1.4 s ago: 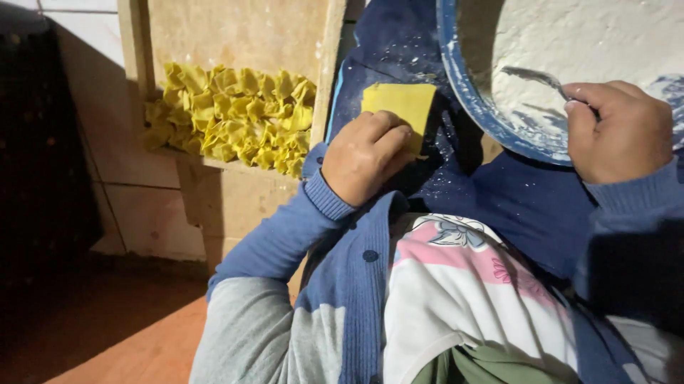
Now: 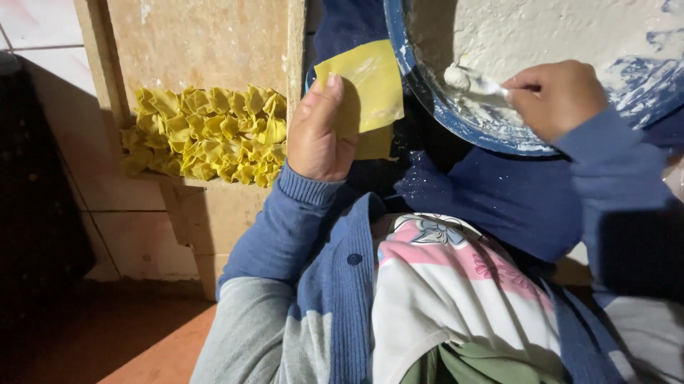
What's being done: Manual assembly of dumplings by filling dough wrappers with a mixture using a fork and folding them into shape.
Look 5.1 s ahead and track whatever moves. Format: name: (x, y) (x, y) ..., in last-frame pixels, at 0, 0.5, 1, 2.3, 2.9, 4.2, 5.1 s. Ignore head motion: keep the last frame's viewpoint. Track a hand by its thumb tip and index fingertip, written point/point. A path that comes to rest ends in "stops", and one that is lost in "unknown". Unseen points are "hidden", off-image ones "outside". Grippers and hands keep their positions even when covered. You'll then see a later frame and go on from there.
metal fork: (489, 86) (476, 94) (428, 100) (459, 152) (496, 90) (511, 61) (506, 95)
yellow dough wrapper: (363, 87) (369, 84) (397, 81) (433, 128) (442, 125) (276, 72) (272, 79)
yellow dough wrapper: (374, 144) (374, 144) (374, 144) (374, 144) (374, 144) (374, 144) (368, 116)
left hand: (338, 79)/(347, 73) (342, 76)/(351, 77) (358, 65)/(387, 57) (431, 121)/(431, 101) (429, 126)/(427, 103) (272, 74)/(266, 84) (371, 140)/(367, 140)
right hand: (511, 89)/(507, 87) (497, 105)/(492, 97) (450, 111)/(447, 106) (446, 120)/(437, 120) (466, 109)/(467, 103) (531, 84)/(529, 67) (535, 111)/(525, 114)

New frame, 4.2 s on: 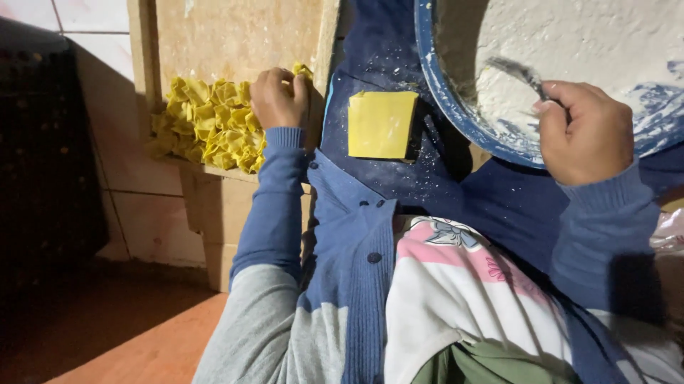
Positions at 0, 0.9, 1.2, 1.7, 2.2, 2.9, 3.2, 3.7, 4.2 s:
metal fork: (528, 78) (521, 112) (505, 119) (460, 103) (482, 103) (469, 116) (446, 139) (486, 101) (484, 103)
yellow dough wrapper: (382, 125) (391, 115) (371, 92) (422, 97) (405, 85) (420, 121) (430, 117) (444, 122) (455, 112)
left hand: (298, 75)/(292, 84) (388, 140)/(384, 139) (344, 103)/(351, 109) (394, 77)/(420, 76) (365, 61)/(401, 62) (404, 94)/(438, 90) (431, 122)/(437, 102) (422, 125)/(435, 111) (436, 123)/(442, 103)
right hand: (546, 101)/(546, 85) (549, 129)/(539, 132) (523, 119)/(519, 128) (484, 121)/(481, 106) (467, 124)/(480, 114) (444, 110)/(452, 108) (432, 118)/(437, 119) (473, 119)/(469, 104) (444, 123)/(470, 118)

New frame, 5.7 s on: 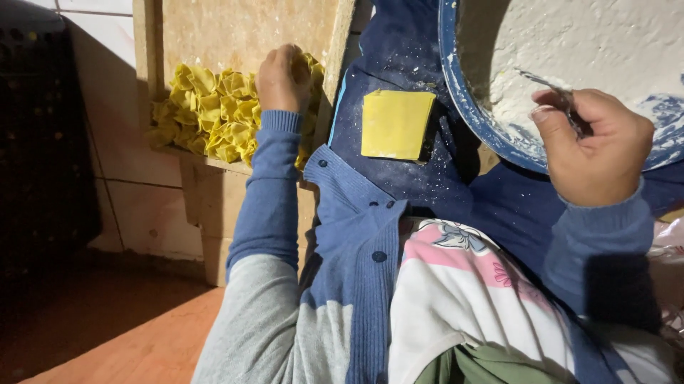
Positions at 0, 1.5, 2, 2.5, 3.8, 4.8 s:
metal fork: (559, 94) (523, 129) (513, 124) (510, 118) (512, 129) (488, 118)
yellow dough wrapper: (395, 125) (401, 117) (458, 104) (473, 98) (425, 63) (473, 122)
left hand: (313, 69)/(298, 56) (361, 104)/(365, 116) (409, 98)/(397, 125) (429, 85)/(432, 94) (367, 53)/(394, 40) (426, 78)/(461, 103)
right hand: (538, 107)/(540, 96) (538, 127)/(567, 155) (530, 119)/(523, 125) (528, 128)/(526, 115) (528, 126)/(521, 133) (528, 119)/(519, 111)

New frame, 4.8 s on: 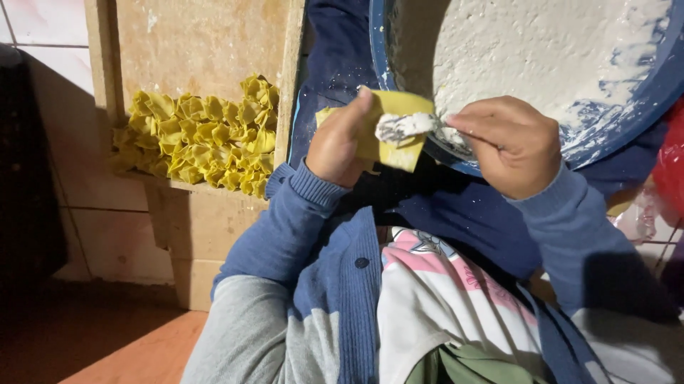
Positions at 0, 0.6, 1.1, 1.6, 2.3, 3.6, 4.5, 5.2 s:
metal fork: (427, 125) (463, 109) (426, 136) (471, 118) (441, 155) (470, 107) (405, 133) (470, 103)
yellow dough wrapper: (395, 128) (384, 108) (389, 114) (386, 108) (398, 148) (415, 138) (392, 137) (234, 76)
left hand: (366, 89)/(403, 112) (339, 81)/(383, 94) (341, 84)/(396, 82) (339, 81)/(387, 64) (383, 101)/(419, 95) (397, 133)/(405, 123) (389, 144)/(386, 108) (229, 76)/(223, 83)
right hand: (464, 124)/(452, 117) (482, 122)/(479, 116) (451, 138)/(442, 137) (459, 140)/(475, 121) (407, 139)/(412, 131) (438, 127)/(439, 125) (404, 125)/(393, 128) (444, 113)/(445, 102)

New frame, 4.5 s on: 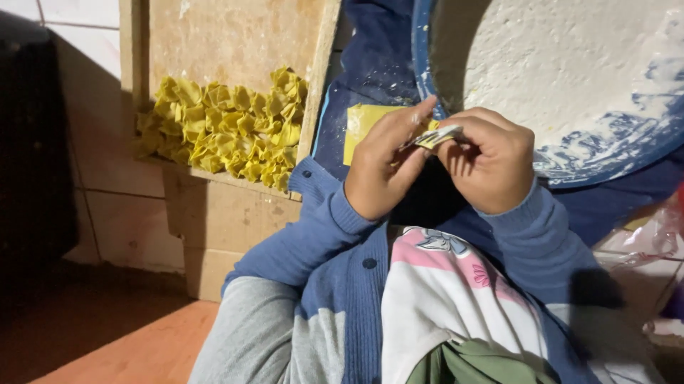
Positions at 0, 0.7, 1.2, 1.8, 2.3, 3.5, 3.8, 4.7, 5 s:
metal fork: (444, 133) (509, 107) (508, 106) (421, 130) (418, 132) (531, 124) (501, 113) (497, 141) (508, 131)
yellow dough wrapper: (430, 137) (260, 68) (267, 78) stops
yellow dough wrapper: (363, 126) (363, 126) (363, 126) (363, 126) (381, 148) (416, 118) (442, 95) (441, 87) (443, 86)
left hand: (426, 143)/(429, 107) (256, 68)/(249, 75) (376, 140)/(353, 97) (377, 135)/(363, 109) (374, 131)/(362, 129) (378, 111)/(386, 106) (391, 104)/(392, 105) (384, 104)/(397, 95) (379, 90)/(406, 71)
right hand: (443, 126)/(431, 128) (481, 116)/(483, 104) (519, 127)/(521, 109) (435, 142)/(434, 133) (427, 143)/(430, 134) (558, 141)/(550, 127) (535, 122)/(516, 111) (514, 140)/(506, 139) (526, 132)/(519, 128)

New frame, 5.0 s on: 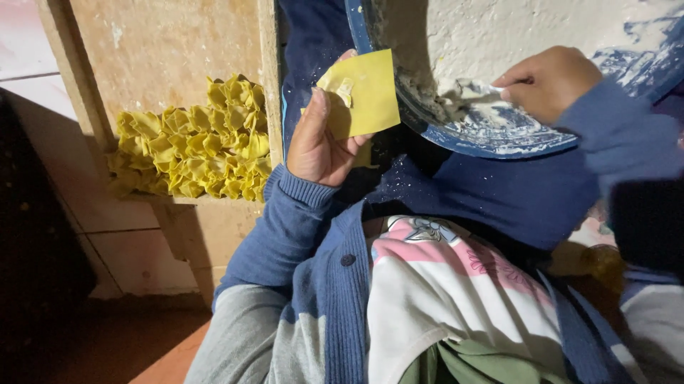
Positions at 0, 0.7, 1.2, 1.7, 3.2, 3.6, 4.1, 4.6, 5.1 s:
metal fork: (486, 92) (461, 84) (412, 107) (442, 145) (398, 154) (449, 97) (420, 99) (422, 107) (479, 76)
yellow dough wrapper: (361, 94) (356, 87) (380, 103) (375, 114) (370, 140) (390, 140) (392, 135) (336, 138) (192, 83)
left hand: (321, 90)/(351, 56) (331, 87)/(343, 78) (341, 86)/(372, 74) (336, 97)/(363, 78) (383, 130)/(383, 106) (379, 136)/(387, 115) (388, 139)/(388, 112) (348, 134)/(343, 125) (194, 79)/(188, 88)
right hand: (505, 89)/(498, 85) (484, 94)/(474, 78) (435, 112)/(429, 106) (412, 116)/(413, 104) (381, 132)/(374, 128) (418, 119)/(417, 114) (407, 120)/(411, 112) (404, 121)/(403, 103) (451, 95)/(449, 82)

